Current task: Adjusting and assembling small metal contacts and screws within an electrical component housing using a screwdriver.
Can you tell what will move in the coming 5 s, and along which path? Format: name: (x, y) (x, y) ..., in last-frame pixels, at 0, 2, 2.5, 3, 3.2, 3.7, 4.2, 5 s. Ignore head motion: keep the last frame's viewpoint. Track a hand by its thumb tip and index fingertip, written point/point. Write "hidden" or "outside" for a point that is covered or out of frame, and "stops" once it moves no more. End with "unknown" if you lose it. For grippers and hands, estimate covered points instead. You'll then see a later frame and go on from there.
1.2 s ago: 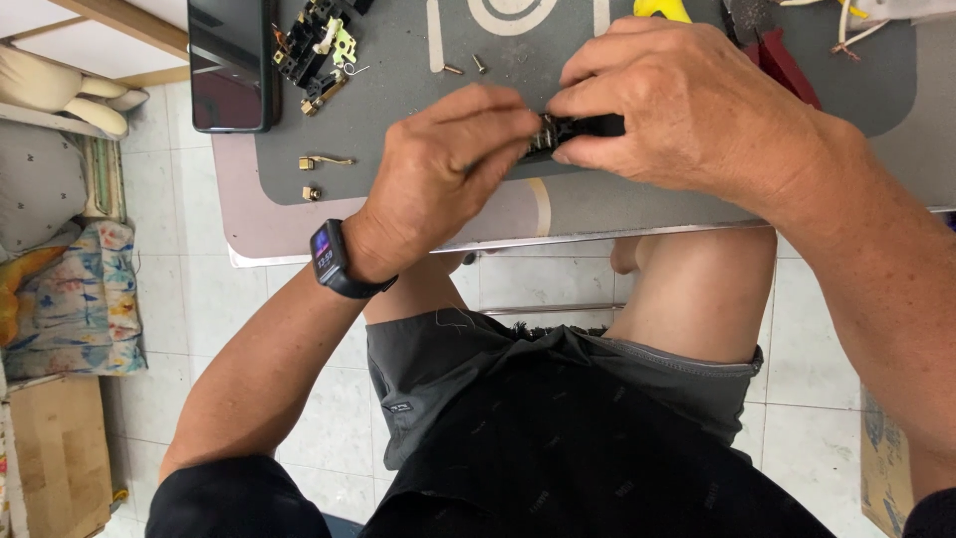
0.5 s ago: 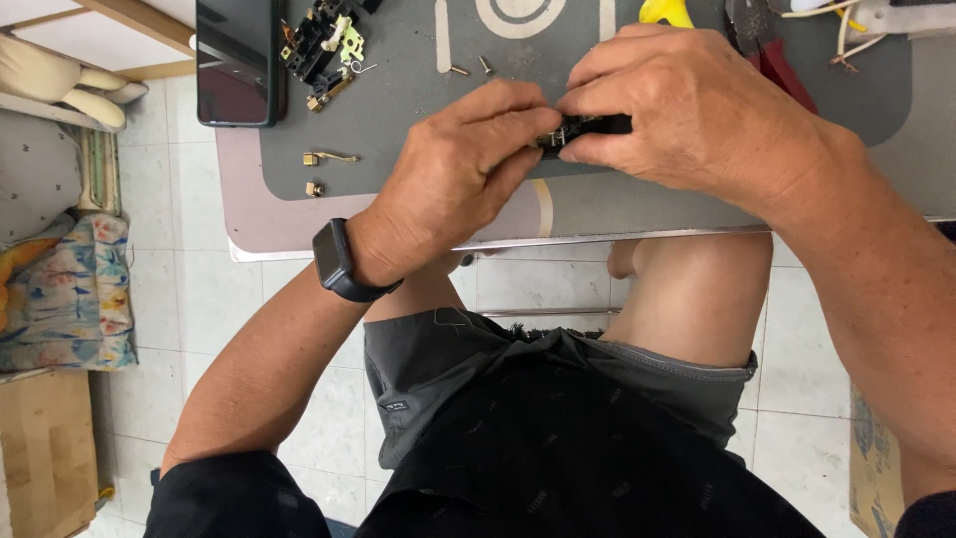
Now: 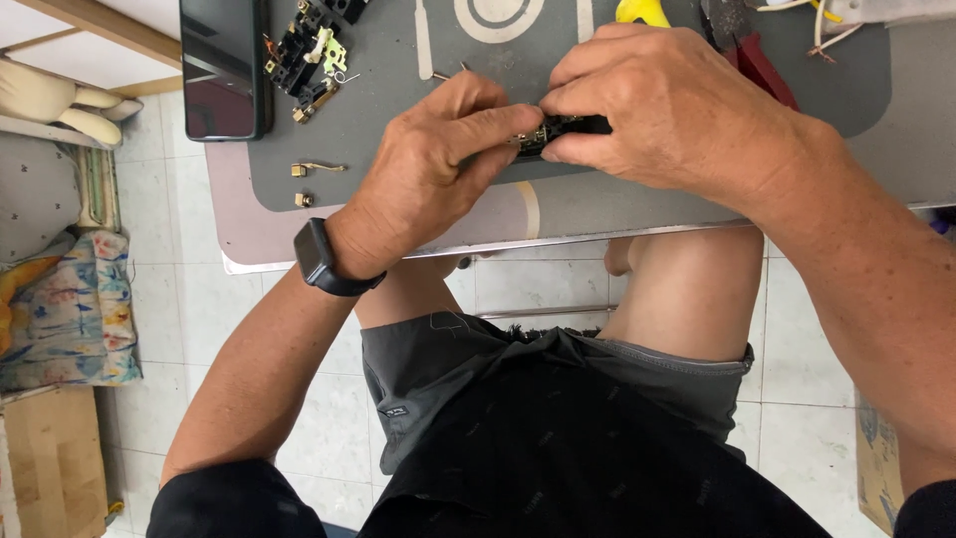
black switch housing with brass terminals: (560, 131) (547, 149) (547, 159) (543, 161) (542, 162) (544, 167) (541, 162) (537, 158)
metal toggle mechanism with black lever: (530, 138) (525, 133) (531, 140) (537, 142) (536, 145) (537, 147) (527, 140) (512, 130)
left hand: (513, 142)/(539, 114) (515, 156)/(515, 160) (520, 149)/(523, 140) (530, 157)/(554, 132) (536, 162)/(555, 146) (537, 164)/(542, 155) (529, 166)/(501, 152) (521, 171)/(533, 147)
right hand: (545, 144)/(560, 124) (572, 115)/(593, 135) (579, 126)/(564, 141) (571, 138)/(542, 122) (575, 137)/(547, 123) (577, 140)/(546, 127) (564, 147)/(536, 110) (551, 143)/(527, 98)

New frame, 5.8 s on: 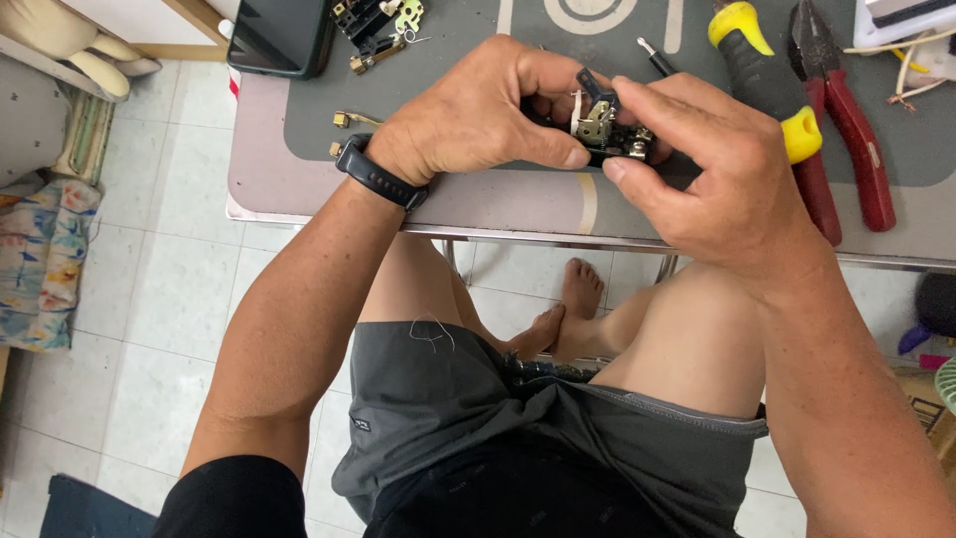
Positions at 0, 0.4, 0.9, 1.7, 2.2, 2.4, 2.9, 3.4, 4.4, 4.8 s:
black switch housing with brass terminals: (609, 142) (604, 145) (599, 151) (594, 153) stops
metal toggle mechanism with black lever: (593, 112) (585, 122) (579, 124) (585, 120) (590, 108) (594, 101) (579, 70) (610, 62) (610, 72) (604, 73)
left hand: (592, 159)/(590, 143) (581, 164)/(605, 135) (589, 151)/(612, 124) (582, 139)/(599, 120) (589, 132)/(603, 117) (589, 127)/(600, 118) (586, 97)/(600, 83) (602, 88)/(582, 110) (607, 98)/(575, 122) (596, 100)/(587, 104)
right hand: (614, 154)/(614, 85) (610, 151)/(601, 95) (611, 155)/(602, 100) (612, 134)/(613, 106) (613, 135)/(614, 107) (611, 130)/(614, 113) (607, 126)/(614, 101) (632, 82)/(633, 61) (630, 67)/(624, 44) (634, 69)/(623, 45)

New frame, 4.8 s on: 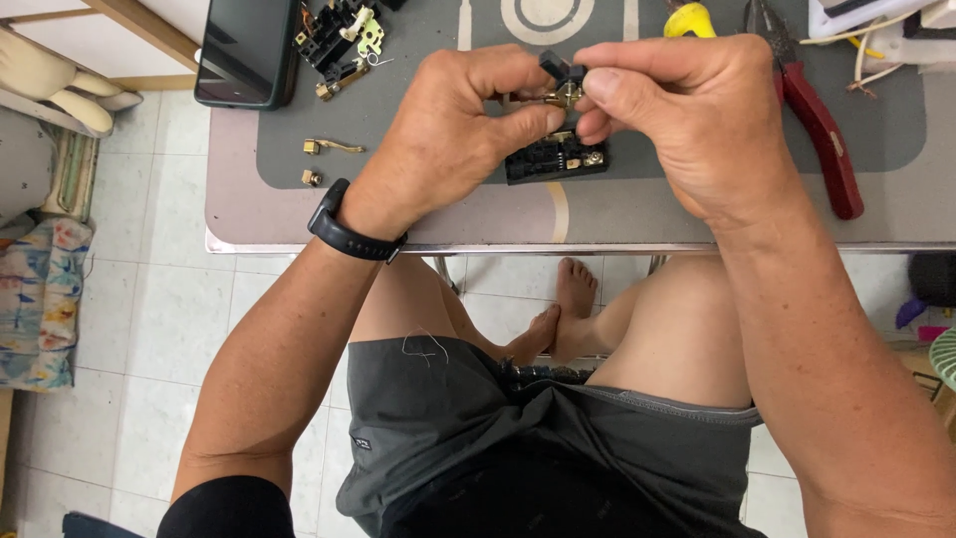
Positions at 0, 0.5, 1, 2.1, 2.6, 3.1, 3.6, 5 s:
black switch housing with brass terminals: (556, 158) (552, 155) (549, 161) (556, 136) (555, 126) (570, 141) (580, 154) (580, 154)
metal toggle mechanism with black lever: (563, 84) (484, 102) (456, 122) stops
small metal coil spring: hidden hidden hidden hidden (541, 151) (547, 168) (554, 188) (570, 314)
left hand: (558, 111)/(549, 115) (493, 124)/(477, 140) (463, 141)/(457, 111) (549, 181)/(544, 149) (538, 179)/(527, 166) (523, 177)/(526, 195) (540, 196)/(545, 191) (557, 329)/(564, 318)
right hand: (591, 78)/(579, 55) (596, 137)/(583, 118) (586, 146)/(572, 135) (602, 161)/(593, 118) (617, 128)/(609, 110) (606, 171)/(615, 121) (611, 183)/(631, 119) (586, 308)/(577, 329)

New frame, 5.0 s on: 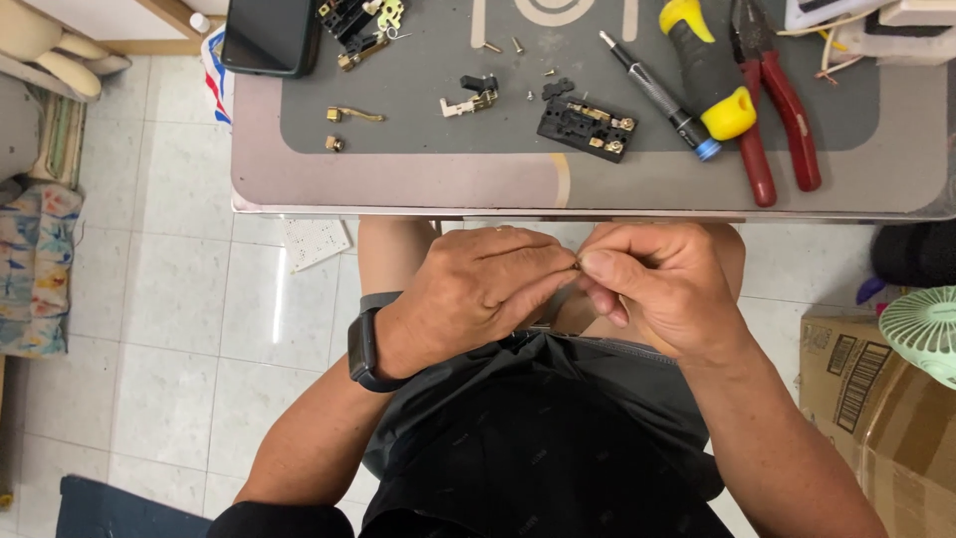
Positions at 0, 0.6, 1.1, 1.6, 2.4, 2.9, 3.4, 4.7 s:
small metal coil spring: (578, 263) (599, 226) (598, 171) (597, 124) hidden hidden hidden (589, 135)
left hand: (569, 273)/(574, 265) (592, 229)/(618, 215) (584, 122)/(556, 151) (583, 135)/(573, 154) (575, 147)/(583, 124) (553, 147)/(560, 122) (536, 147)/(533, 164) (575, 145)/(577, 142)
right hand: (590, 262)/(581, 280) (614, 223)/(596, 243) (610, 162)/(638, 114) (613, 161)/(632, 113) stops

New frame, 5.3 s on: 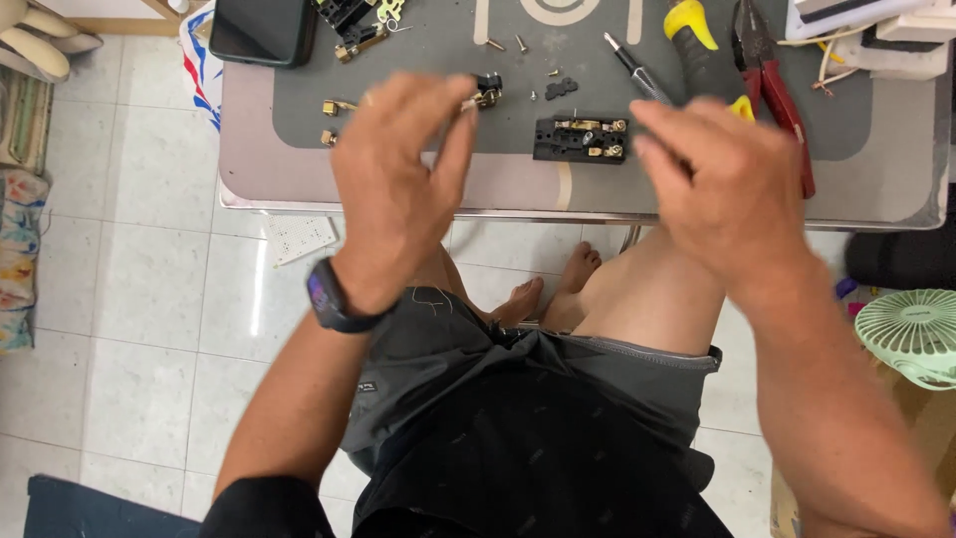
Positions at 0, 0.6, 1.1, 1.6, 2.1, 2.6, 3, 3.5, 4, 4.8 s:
small flat black plastic piece: (562, 88) (560, 97) (591, 177) (591, 202) (603, 219) (605, 212) (599, 203) (582, 205) (590, 229) (594, 223)
left hand: (466, 106)/(474, 88) (360, 127)/(372, 123) (575, 205)/(576, 177) (578, 220)/(579, 205) (588, 234)/(596, 208) (591, 233)/(590, 220) (576, 217)/(585, 209) (580, 234)/(571, 218) (587, 249)/(587, 219) (592, 247)/(596, 196)
right hand: (644, 137)/(634, 102) (579, 95)/(575, 87) (611, 179)/(610, 178) (590, 222)/(600, 187) (612, 231)/(605, 200) (616, 213)/(614, 195) (617, 203)/(614, 183) (581, 251)/(595, 187) (616, 237)/(595, 207) (608, 237)/(609, 204)

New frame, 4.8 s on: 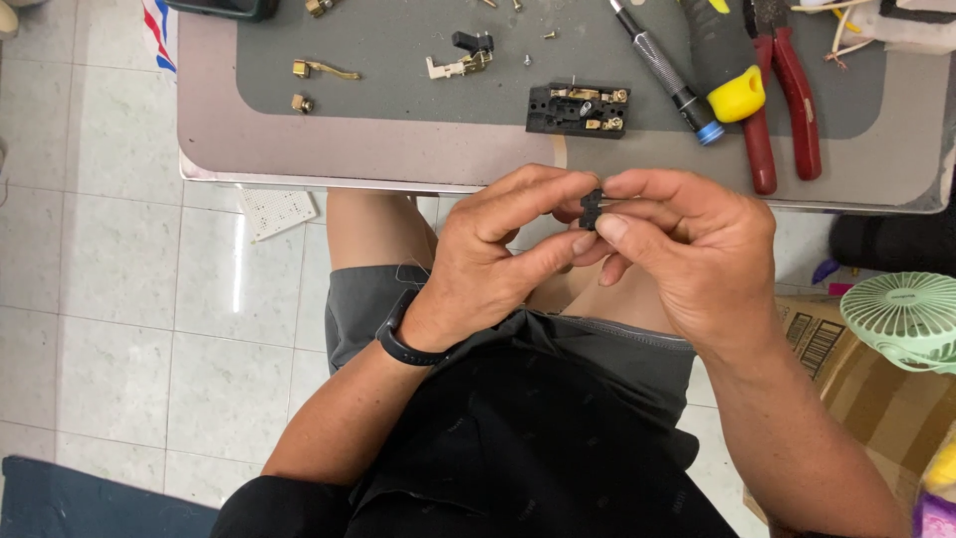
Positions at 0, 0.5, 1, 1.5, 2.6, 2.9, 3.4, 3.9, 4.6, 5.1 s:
small flat black plastic piece: (590, 209) (580, 205) (594, 203) (586, 192) (587, 226) (619, 120) (598, 105) (589, 108) (587, 110) (592, 102)
left hand: (587, 235)/(594, 180) (584, 225)/(588, 181) (598, 222)/(599, 177) (583, 218)/(592, 161) (572, 215)/(586, 134) (547, 150)/(536, 79) (546, 137)/(559, 46) (544, 132)/(558, 49) (546, 138)/(560, 50) (541, 136)/(563, 79)
right hand: (604, 223)/(606, 187) (602, 221)/(590, 201) (608, 206)/(597, 193) (595, 224)/(605, 177) (581, 249)/(592, 192) (609, 145)/(622, 104) (597, 123)/(600, 83) (596, 125)/(599, 90) (598, 130)/(597, 91) (594, 124)/(591, 99)

